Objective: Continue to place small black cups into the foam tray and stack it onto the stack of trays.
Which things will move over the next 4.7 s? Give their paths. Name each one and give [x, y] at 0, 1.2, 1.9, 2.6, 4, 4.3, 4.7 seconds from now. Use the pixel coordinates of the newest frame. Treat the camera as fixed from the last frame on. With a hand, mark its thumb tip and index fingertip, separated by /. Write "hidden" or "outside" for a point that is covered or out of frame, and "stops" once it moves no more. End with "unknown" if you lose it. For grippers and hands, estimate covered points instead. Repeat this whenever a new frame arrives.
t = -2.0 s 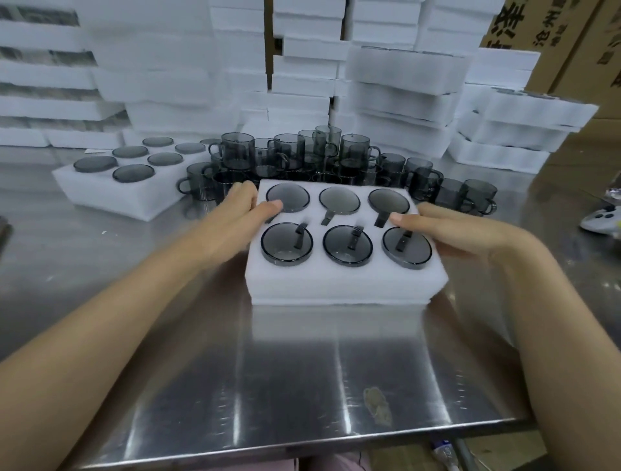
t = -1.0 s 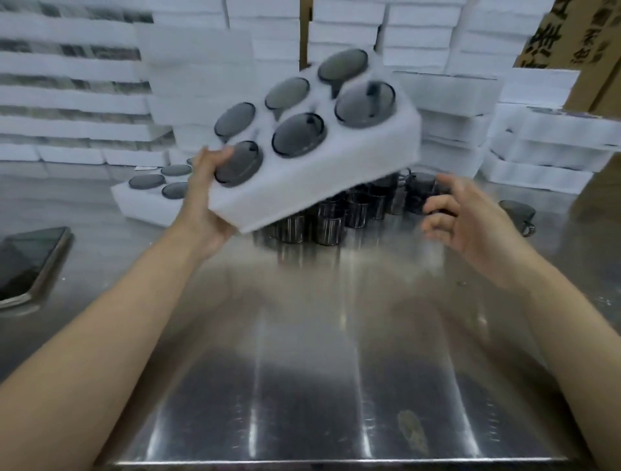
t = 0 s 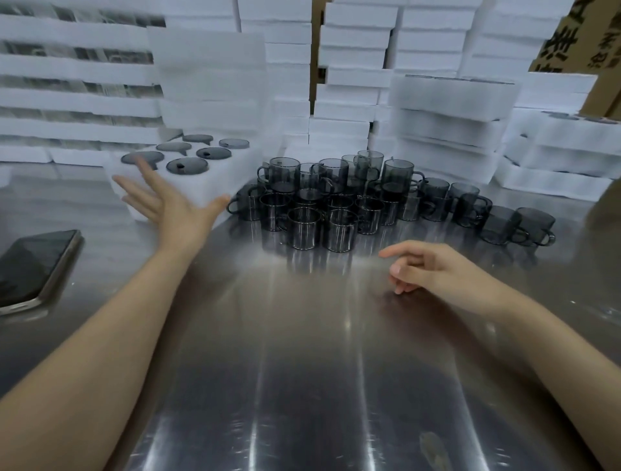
white six-slot foam tray: hidden [305, 153] [305, 154] [315, 138] [327, 264] [358, 281] [376, 285]
left hand: [229, 192]/[147, 159] [207, 181]/[144, 151] [207, 181]/[150, 153] [206, 181]/[150, 153] [231, 193]/[242, 176] [270, 216]/[286, 223] [285, 228]/[299, 238]
right hand: [390, 268]/[377, 259] [308, 147]/[327, 172] [312, 149]/[321, 160] [304, 150]/[310, 163] [332, 282]/[315, 265] [460, 201]/[446, 183] [502, 226]/[499, 202]

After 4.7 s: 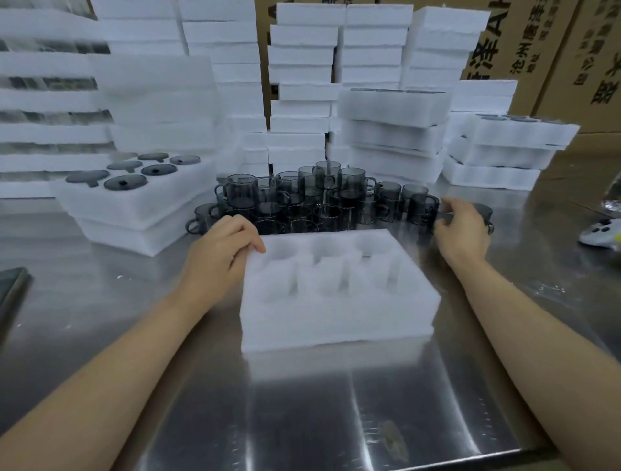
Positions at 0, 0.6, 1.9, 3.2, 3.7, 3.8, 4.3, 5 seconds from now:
small smoky black glass cup: [446, 219] [410, 132] [286, 232] [281, 247] [287, 246] stops
small smoky black glass cup: [481, 216] [481, 216] [481, 216] [481, 216] [481, 216] [481, 216] [463, 220] [347, 208]
left hand: [244, 243]/[258, 251] [252, 241]/[269, 251] [233, 235]/[255, 239] [244, 241]/[268, 250] [242, 242]/[269, 248] stops
right hand: [447, 221]/[443, 200] [413, 141]/[414, 134] [298, 233]/[291, 226] [291, 255]/[271, 249] [375, 195]/[358, 191] [438, 200]/[423, 192] [460, 226]/[460, 231] [359, 173]/[340, 189]

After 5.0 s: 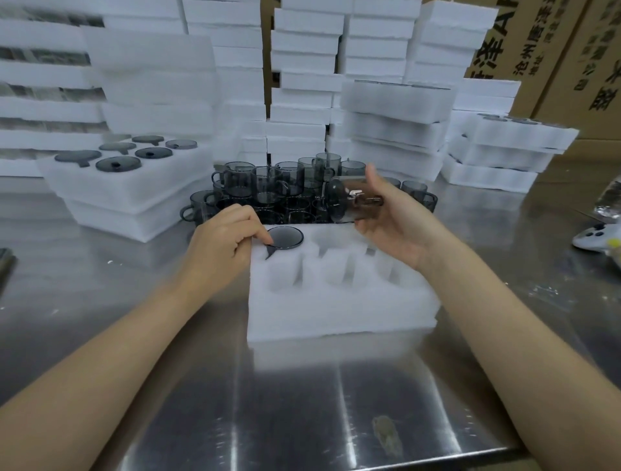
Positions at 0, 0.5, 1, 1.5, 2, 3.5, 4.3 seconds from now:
small smoky black glass cup: [351, 200] [328, 218] [336, 227] [330, 237] [325, 238] [331, 239] [331, 239]
right hand: [363, 166]/[342, 182] [336, 209]/[329, 203] [320, 226]/[322, 198] [325, 226]/[305, 195] [308, 247]/[304, 205] [425, 232]/[423, 198] [435, 221]/[429, 198]

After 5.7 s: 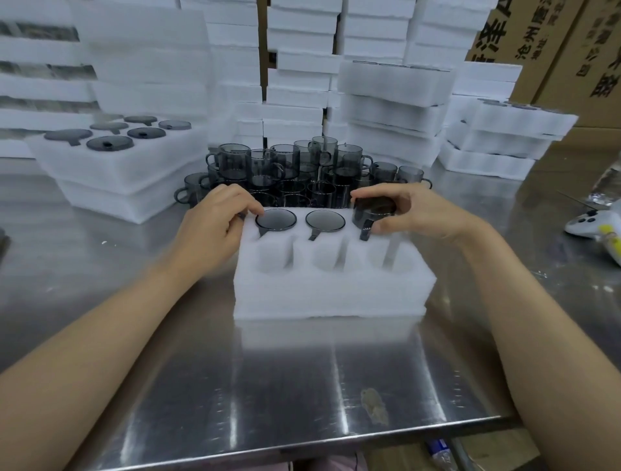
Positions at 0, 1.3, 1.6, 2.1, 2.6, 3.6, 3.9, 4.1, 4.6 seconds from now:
small smoky black glass cup: [380, 189] [380, 189] [380, 189] [395, 196] [337, 142] [276, 240] stops
left hand: [233, 214]/[259, 212] [230, 218]/[246, 193] [247, 217]/[257, 202] [243, 219]/[256, 191] [239, 212]/[261, 200] stops
right hand: [369, 228]/[352, 198] [391, 210]/[390, 182] [393, 207]/[388, 177] [400, 202]/[395, 186] [349, 144]/[339, 140] [288, 272]/[273, 207] [286, 263]/[264, 210] [288, 261]/[258, 213] [279, 258]/[258, 212]

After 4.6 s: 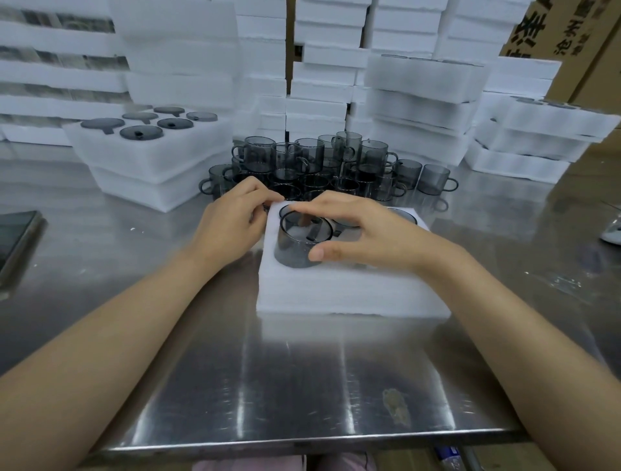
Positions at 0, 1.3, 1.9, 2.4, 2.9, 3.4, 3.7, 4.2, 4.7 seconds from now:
small smoky black glass cup: [303, 237] [299, 247] [298, 246] [298, 248] [297, 252] stops
left hand: [258, 204]/[281, 196] [259, 205]/[283, 197] [301, 215]/[313, 210] [290, 230]/[307, 215] [299, 239]/[313, 223] [310, 239]/[312, 234] [317, 255]/[300, 242] [334, 261]/[315, 234] [342, 266]/[315, 251]
right hand: [305, 252]/[284, 205] [300, 259]/[280, 230] [309, 249]/[295, 223] [311, 253]/[298, 232] [306, 257]/[297, 242] [329, 251]/[301, 234] [321, 242]/[298, 231] [326, 247]/[298, 233] [313, 246]/[297, 232]

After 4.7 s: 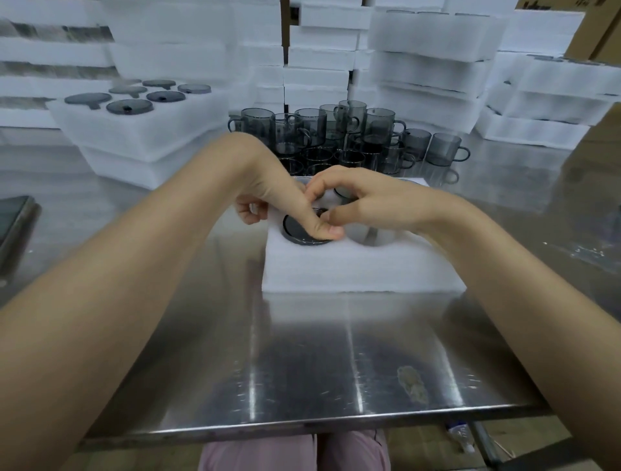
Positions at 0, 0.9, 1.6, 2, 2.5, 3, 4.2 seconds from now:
small smoky black glass cup: [378, 125] [378, 125] [378, 125] [378, 125] [421, 103] [444, 99] [376, 207]
left hand: [350, 240]/[321, 227] [331, 212]/[327, 212] [381, 197]/[373, 187] [382, 188]/[367, 169] [373, 176]/[361, 164] [263, 151]/[287, 147] [268, 163]/[285, 159]
right hand: [318, 222]/[301, 207] [323, 193]/[312, 191] [439, 175]/[427, 153] [414, 141]/[396, 102] [420, 128]/[423, 123] [445, 96]/[445, 110] [388, 222]/[363, 181]

